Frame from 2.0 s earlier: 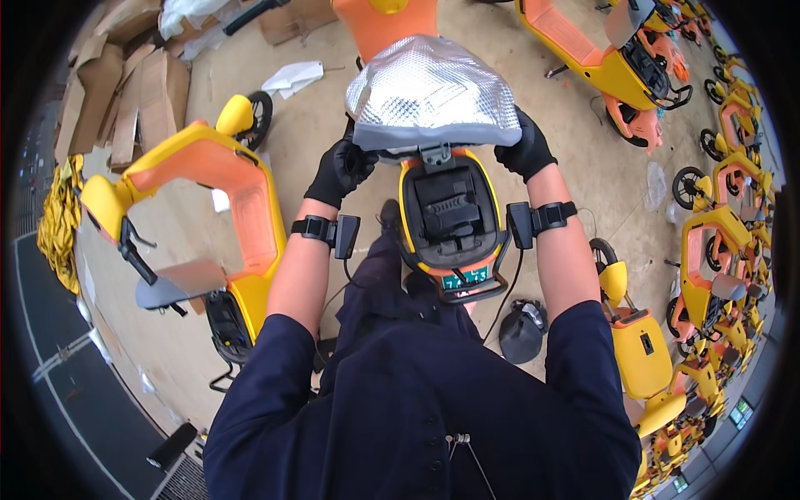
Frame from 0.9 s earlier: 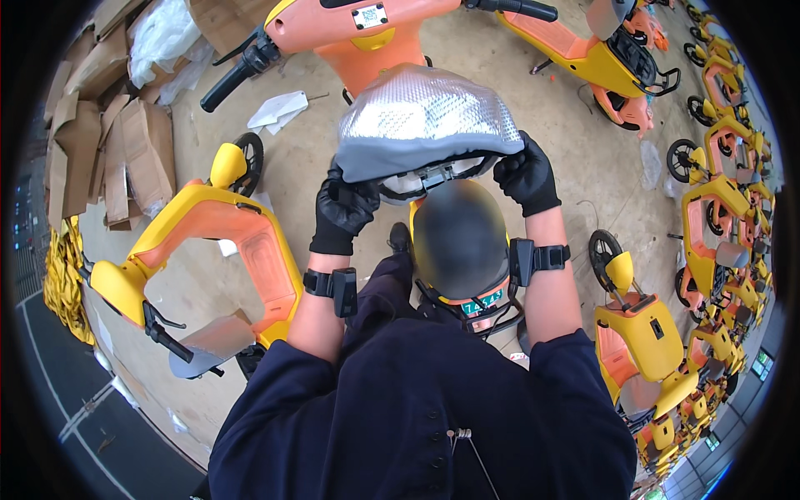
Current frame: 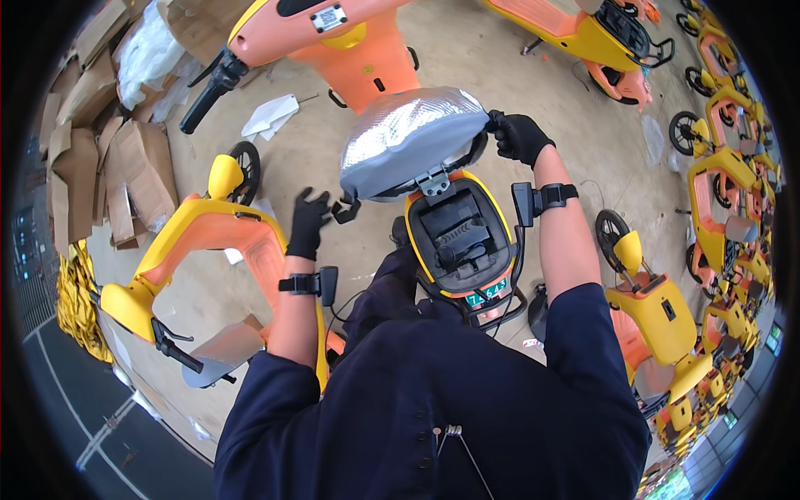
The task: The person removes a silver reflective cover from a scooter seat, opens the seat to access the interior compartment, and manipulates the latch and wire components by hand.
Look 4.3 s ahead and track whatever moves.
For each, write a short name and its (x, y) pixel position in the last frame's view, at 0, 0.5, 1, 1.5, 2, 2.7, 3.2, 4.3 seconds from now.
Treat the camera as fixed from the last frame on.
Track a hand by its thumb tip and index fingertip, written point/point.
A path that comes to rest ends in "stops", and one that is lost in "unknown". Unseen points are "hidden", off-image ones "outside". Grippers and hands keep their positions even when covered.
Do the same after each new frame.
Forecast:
silver and gray seat cover with black straps: (412, 135) (429, 131) (408, 134) (404, 123) (407, 114) (410, 111) (419, 121) (420, 140)
hinged scooter seat with white underside: (420, 155) (421, 155) (417, 153) (418, 149) (419, 143) (424, 138) (419, 148) (401, 167)
left hand: (321, 193)/(318, 188) (416, 135)/(410, 98) (420, 110)/(424, 96) (376, 134)/(348, 97) (363, 100)/(362, 96) (406, 160)/(376, 110) (434, 88)/(423, 61) (457, 119)/(463, 99)
right hand: (493, 118)/(489, 129) (494, 130)/(487, 140) (458, 122)/(457, 97) (461, 107)/(460, 95) (457, 90)/(461, 92) (464, 84)/(460, 78) (482, 92)/(467, 105) (473, 145)/(471, 140)

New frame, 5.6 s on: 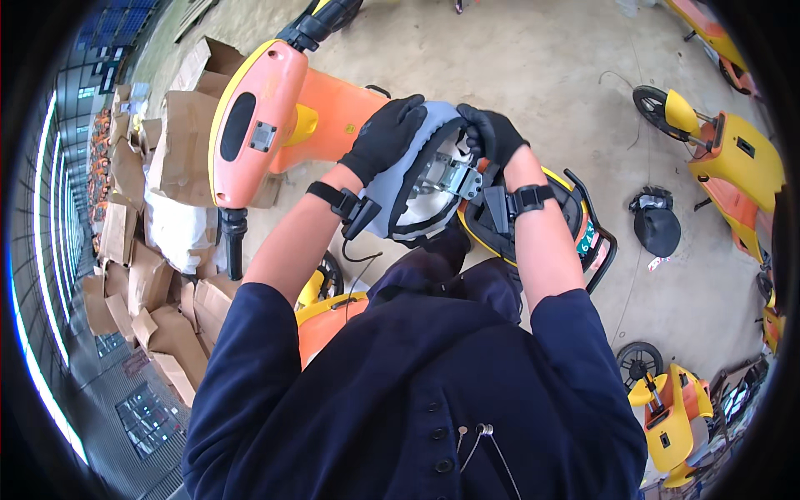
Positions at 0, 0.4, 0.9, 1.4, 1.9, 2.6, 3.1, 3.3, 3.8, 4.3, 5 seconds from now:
silver and gray seat cover with black straps: (405, 162) (402, 158) (395, 162) (395, 156) (396, 152) (396, 152) (393, 150) (397, 153) (388, 158) (392, 168) (381, 162)
left hand: (420, 115)/(420, 102) (407, 110)/(414, 98) (380, 126)/(383, 130) (382, 123)/(383, 138) (381, 116)/(386, 117) (419, 100)/(405, 106) (417, 96)/(406, 100) (425, 93)/(415, 96) (410, 94)/(411, 95) (454, 119)/(462, 94) (446, 110)/(466, 95)
right hand: (459, 103)/(463, 133) (445, 144)/(435, 153) (412, 184)/(417, 182) (400, 176)/(398, 178) (394, 180)/(404, 194) (397, 188)/(395, 192) (392, 193)/(394, 204) (385, 216)/(397, 216) (399, 223)/(391, 225) (399, 232)/(397, 234) (418, 226)/(395, 218)

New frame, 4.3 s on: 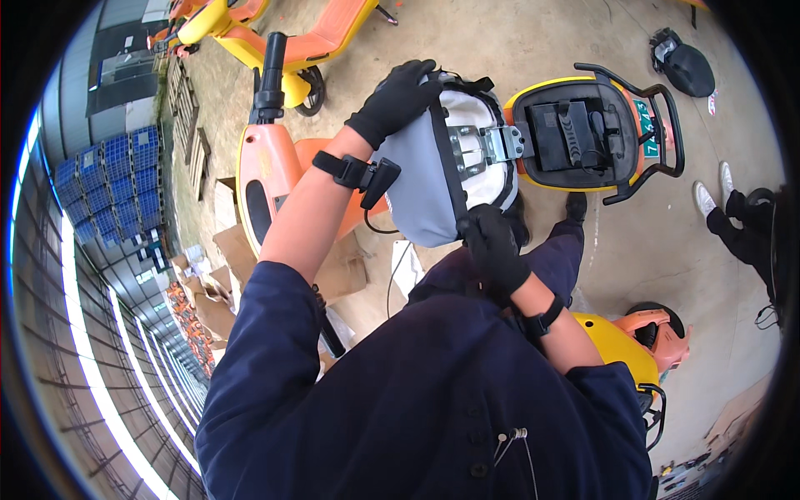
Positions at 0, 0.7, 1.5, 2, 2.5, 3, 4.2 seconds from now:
silver and gray seat cover with black straps: (421, 167) (412, 172) (404, 171) (413, 172) (413, 175) (415, 170) (423, 171)
left hand: (439, 87)/(431, 65) (428, 87)/(435, 64) (420, 82)/(429, 65) (420, 83)/(430, 67) (419, 85)/(430, 65) (420, 89)/(435, 72) (424, 105)/(438, 88)
right hand: (469, 223)/(469, 226) (490, 211)/(464, 218) (455, 216)/(443, 215) (468, 239)/(478, 212) (459, 238)/(468, 227) (477, 227)/(477, 222) (447, 220)/(444, 215)

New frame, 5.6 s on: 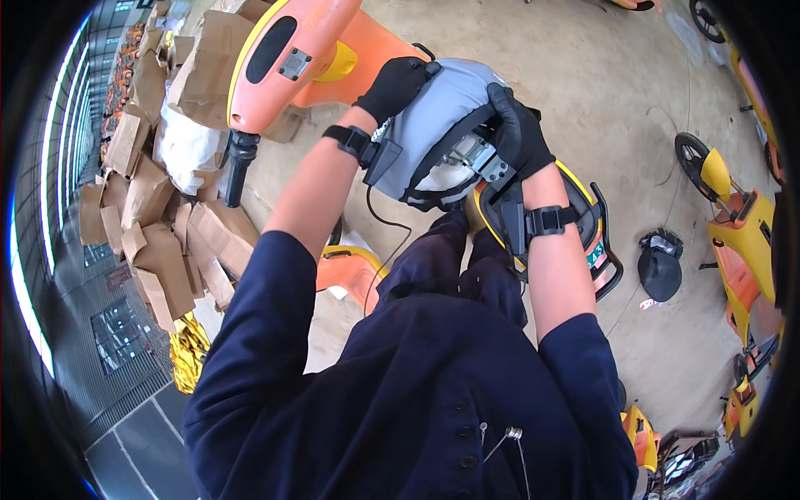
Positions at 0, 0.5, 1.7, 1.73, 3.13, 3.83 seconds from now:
silver and gray seat cover with black straps: (438, 119) (446, 119) (551, 227) (548, 226) (533, 219) (527, 213)
hinged scooter seat with white underside: (452, 147) (451, 144) (551, 227) (548, 226) hidden hidden
left hand: (433, 74)/(427, 79) (437, 79)/(441, 88) (490, 173)/(494, 171) (495, 178)/(501, 178) (493, 151)/(485, 158) (487, 158)/(487, 147)
right hand: (495, 88)/(479, 94) (506, 92)/(491, 91) (619, 226)/(604, 218) (619, 228)/(605, 219) (616, 236)/(621, 232) (505, 158)/(503, 151)

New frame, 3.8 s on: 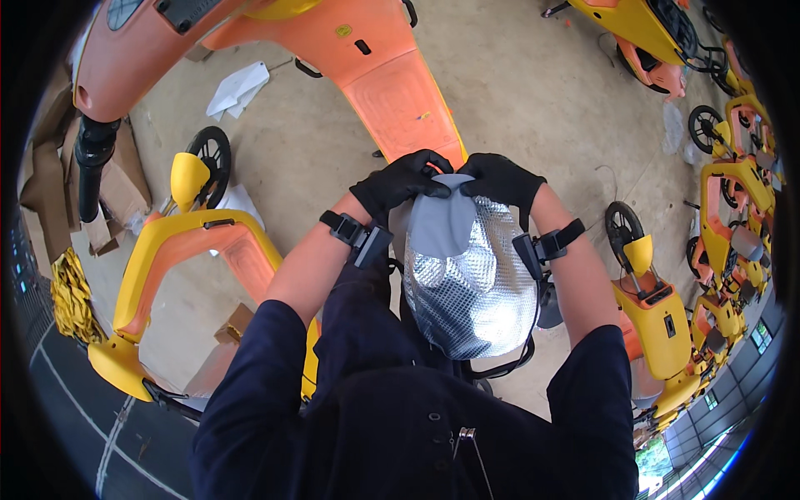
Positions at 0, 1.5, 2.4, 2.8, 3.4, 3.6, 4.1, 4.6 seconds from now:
left hand: (448, 192)/(450, 173) (421, 206)/(415, 214) (423, 214)/(415, 212) (406, 189)/(406, 183) (409, 192)/(405, 190) (411, 202)/(408, 198) (390, 191)/(372, 178) (396, 216)/(405, 219)
right hand: (466, 193)/(464, 180) (481, 188)/(488, 204) (466, 190)/(472, 193) (468, 165)/(477, 175) (463, 162)/(469, 172) (468, 169)/(476, 171) (500, 203)/(506, 183) (511, 191)/(508, 183)

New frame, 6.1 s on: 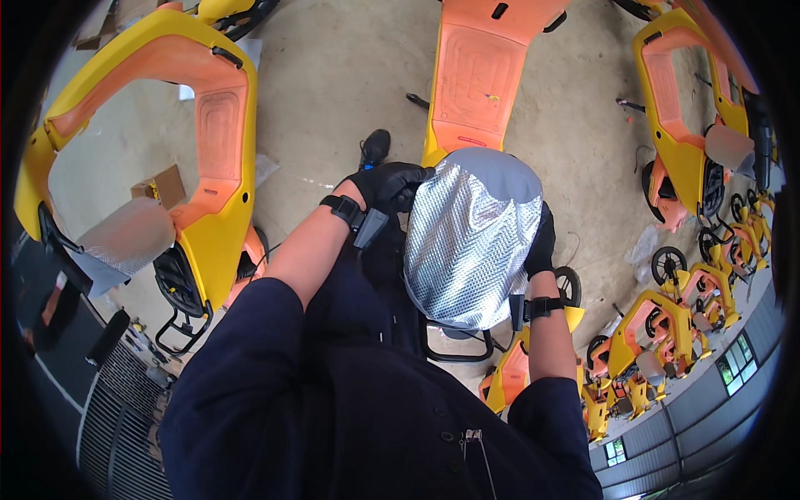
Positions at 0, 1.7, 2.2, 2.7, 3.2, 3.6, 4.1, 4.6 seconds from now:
silver and gray seat cover with black straps: (474, 239) (466, 237) (462, 231) (458, 230) (460, 229) (468, 232) (468, 229) (476, 229)
left hand: (428, 179)/(430, 188) (420, 154)/(420, 152) (424, 152)/(409, 157) (504, 146)/(503, 138) (521, 186)/(511, 181) (512, 179)/(505, 174) (503, 174)/(498, 170) (503, 187)/(501, 178)
right hand: (545, 208)/(531, 203) (533, 207)/(530, 198) (531, 201)/(524, 201) (518, 195)/(522, 198) (529, 189)/(525, 188) (528, 186)/(527, 174) (533, 184)/(516, 187) (529, 184)/(511, 182)

